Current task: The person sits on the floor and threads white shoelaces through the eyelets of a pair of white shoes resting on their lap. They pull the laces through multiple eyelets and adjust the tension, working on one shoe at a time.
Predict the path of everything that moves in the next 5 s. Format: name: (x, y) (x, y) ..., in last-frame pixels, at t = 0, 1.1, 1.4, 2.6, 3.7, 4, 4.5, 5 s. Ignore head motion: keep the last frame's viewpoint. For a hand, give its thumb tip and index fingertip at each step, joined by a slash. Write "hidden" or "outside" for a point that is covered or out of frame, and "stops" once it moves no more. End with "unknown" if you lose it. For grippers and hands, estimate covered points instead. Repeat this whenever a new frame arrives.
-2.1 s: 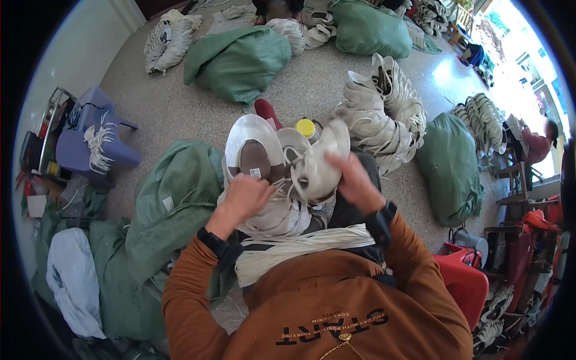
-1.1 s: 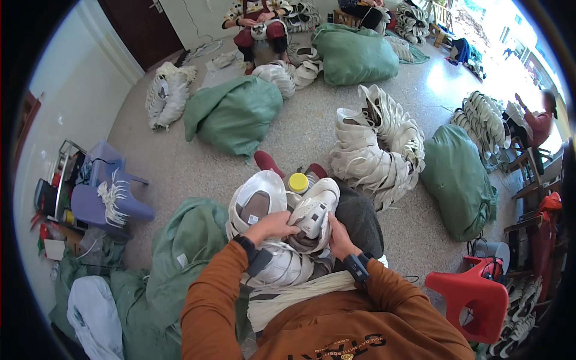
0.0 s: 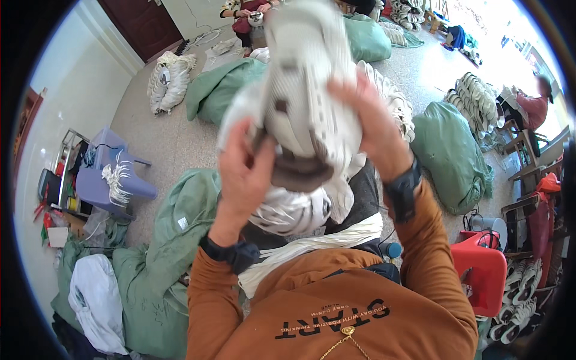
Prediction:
white shoe upper: (308, 94) (318, 176) stops
left hand: (268, 134)/(257, 116) (298, 195)/(295, 182) (296, 187)/(298, 176) (242, 127)/(243, 136) (301, 208)/(302, 193) (316, 239)/(320, 231) (318, 240)/(320, 235) (309, 245)/(311, 242)
right hand: (329, 85)/(314, 70) (329, 207)/(335, 181) (320, 201)/(326, 177) (325, 204)/(332, 177) (337, 238)/(337, 234) (335, 239)/(333, 236) (334, 238)/(334, 235) (331, 236)/(329, 234)

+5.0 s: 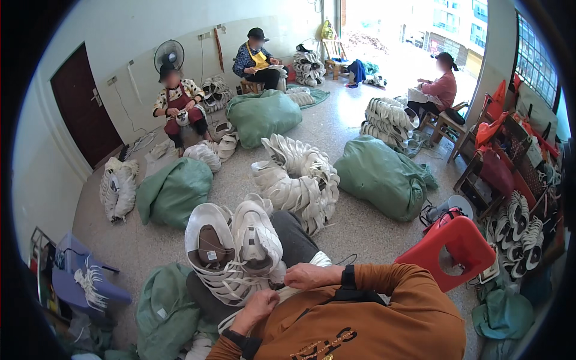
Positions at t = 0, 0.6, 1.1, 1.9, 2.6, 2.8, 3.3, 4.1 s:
white shoelace: (283, 292) (277, 292) (277, 292) (246, 271) (280, 262) (289, 263) (290, 267) (286, 266)
left hand: (276, 301)/(277, 298) (274, 299)/(273, 296) (274, 295)/(273, 292) (186, 273)/(187, 275) (187, 308)/(186, 306) (253, 275)/(249, 272) (269, 251)/(263, 243) (277, 250)/(268, 240)
right hand: (291, 286)/(289, 285) (286, 292)/(283, 290) (283, 291)/(283, 288) (303, 267)/(304, 273) (371, 189)/(368, 193) (322, 211)/(315, 209) (271, 239)/(272, 243) (273, 235)/(274, 234)

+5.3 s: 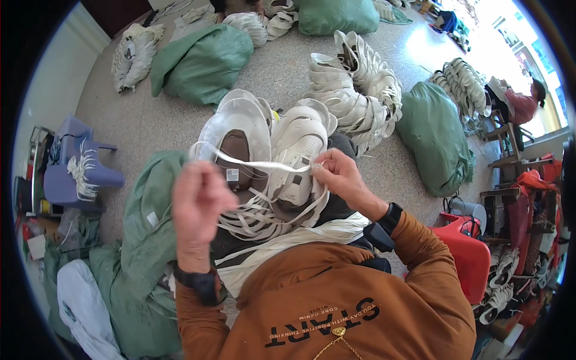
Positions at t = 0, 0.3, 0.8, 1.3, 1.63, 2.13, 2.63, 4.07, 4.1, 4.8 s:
white shoe upper: (298, 166) (302, 163) (302, 163) (302, 163) (302, 163) (302, 163) (302, 163) (307, 167) (306, 166) (311, 165)
white shoelace: (270, 166) (315, 169) (294, 174) (316, 192) (317, 172) (321, 179) (302, 172) (335, 173) (335, 173) (346, 173)
left hand: (189, 167)/(211, 176) (313, 204)/(322, 196) (312, 204)/(312, 209) (293, 204)/(293, 213) (298, 205)/(297, 210) (305, 201)/(304, 204) (305, 194)/(302, 194) (292, 149)/(300, 128) (294, 151)/(304, 126) (290, 173)/(303, 155)
right hand: (315, 170)/(316, 164) (363, 160)/(347, 150) (321, 202)/(320, 204) (346, 188)/(349, 201) (356, 184)/(350, 176) (347, 194)/(344, 189) (319, 192)/(317, 191) (306, 212)/(309, 206) (306, 211)/(310, 205) (307, 208)/(314, 203)

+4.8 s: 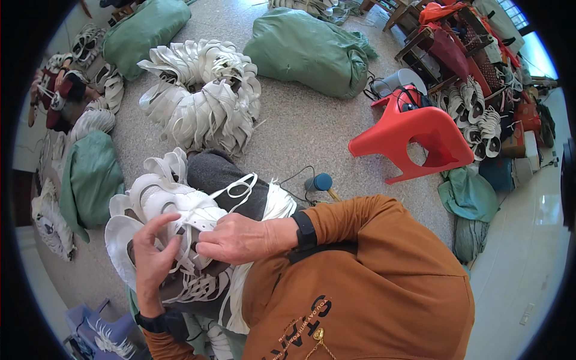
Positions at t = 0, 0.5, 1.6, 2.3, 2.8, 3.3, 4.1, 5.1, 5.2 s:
white shoe upper: (184, 220) (198, 230) (199, 226) (198, 230) (207, 230) (202, 227) (205, 218) stops
white shoelace: (219, 193) (200, 209) (198, 224) (191, 235) (180, 237) (172, 237) (191, 194) (202, 201) (202, 201)
left hand: (179, 240)/(174, 217) (194, 229)/(182, 204) (191, 225)/(187, 202) (179, 211)/(186, 191) (196, 239)/(191, 233) (155, 263)/(166, 262) (174, 248)/(175, 240) (184, 220)/(186, 218) (183, 219)/(185, 216)
right hand: (215, 252)/(213, 248) (207, 213)/(209, 216) (200, 217)/(204, 217) (198, 221)/(195, 218) (134, 238)/(131, 235) (196, 219)/(184, 217) (216, 88)/(202, 100) (264, 158)/(257, 152) (261, 160)/(254, 155)

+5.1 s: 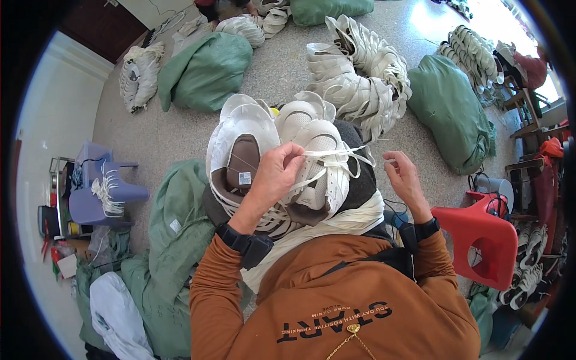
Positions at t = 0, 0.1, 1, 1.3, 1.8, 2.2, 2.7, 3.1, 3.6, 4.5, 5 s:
white shoe upper: (319, 171) (319, 171) (314, 169) (317, 168) (314, 170) (317, 168) (317, 174) (313, 185) (309, 184) (309, 184) (315, 177)
white shoelace: (329, 157) (330, 156) (334, 154) (338, 153) (338, 149) (326, 152) (319, 178) (325, 179) (293, 205) (316, 177) (327, 187)
left hand: (303, 158)/(304, 158) (303, 156)/(305, 157) (305, 172)/(307, 147) (307, 165)/(308, 145) (302, 155)/(300, 152) (302, 154)/(301, 152) (303, 188)/(302, 175) (304, 202)/(305, 198) (262, 217)/(262, 213) (294, 204)/(297, 198) (312, 193)/(293, 165)
right hand: (388, 165)/(386, 157) (387, 164)/(384, 157) (324, 189)/(314, 176) (323, 193)/(315, 182) (318, 172)/(316, 164) (310, 184)/(315, 182) (357, 205)/(360, 212) (367, 146)/(357, 138) (321, 191)/(315, 188) (309, 204)/(306, 199) (346, 160)/(339, 162)

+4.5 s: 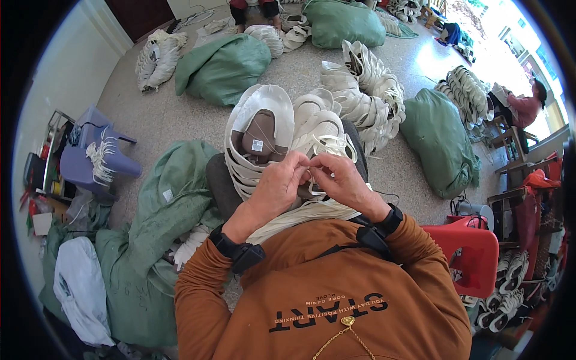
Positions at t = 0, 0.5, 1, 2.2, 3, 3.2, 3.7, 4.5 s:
white shoelace: (324, 148) (334, 154) (349, 135) (324, 154) (321, 156) (318, 156) (312, 165) (301, 195)
left hand: (303, 167)/(306, 163) (317, 166)/(304, 141) (323, 161)/(306, 135) (340, 196)/(337, 192) (336, 190)/(334, 188) (332, 188)/(330, 187) (303, 182)/(311, 198) (262, 230)/(269, 245)
right hand: (314, 171)/(312, 168) (352, 132)/(346, 135) (460, 86)/(441, 95) (360, 142)/(356, 139) (317, 136)/(318, 133) (310, 129)/(315, 128) (317, 111)/(328, 114) (339, 105)/(344, 107)

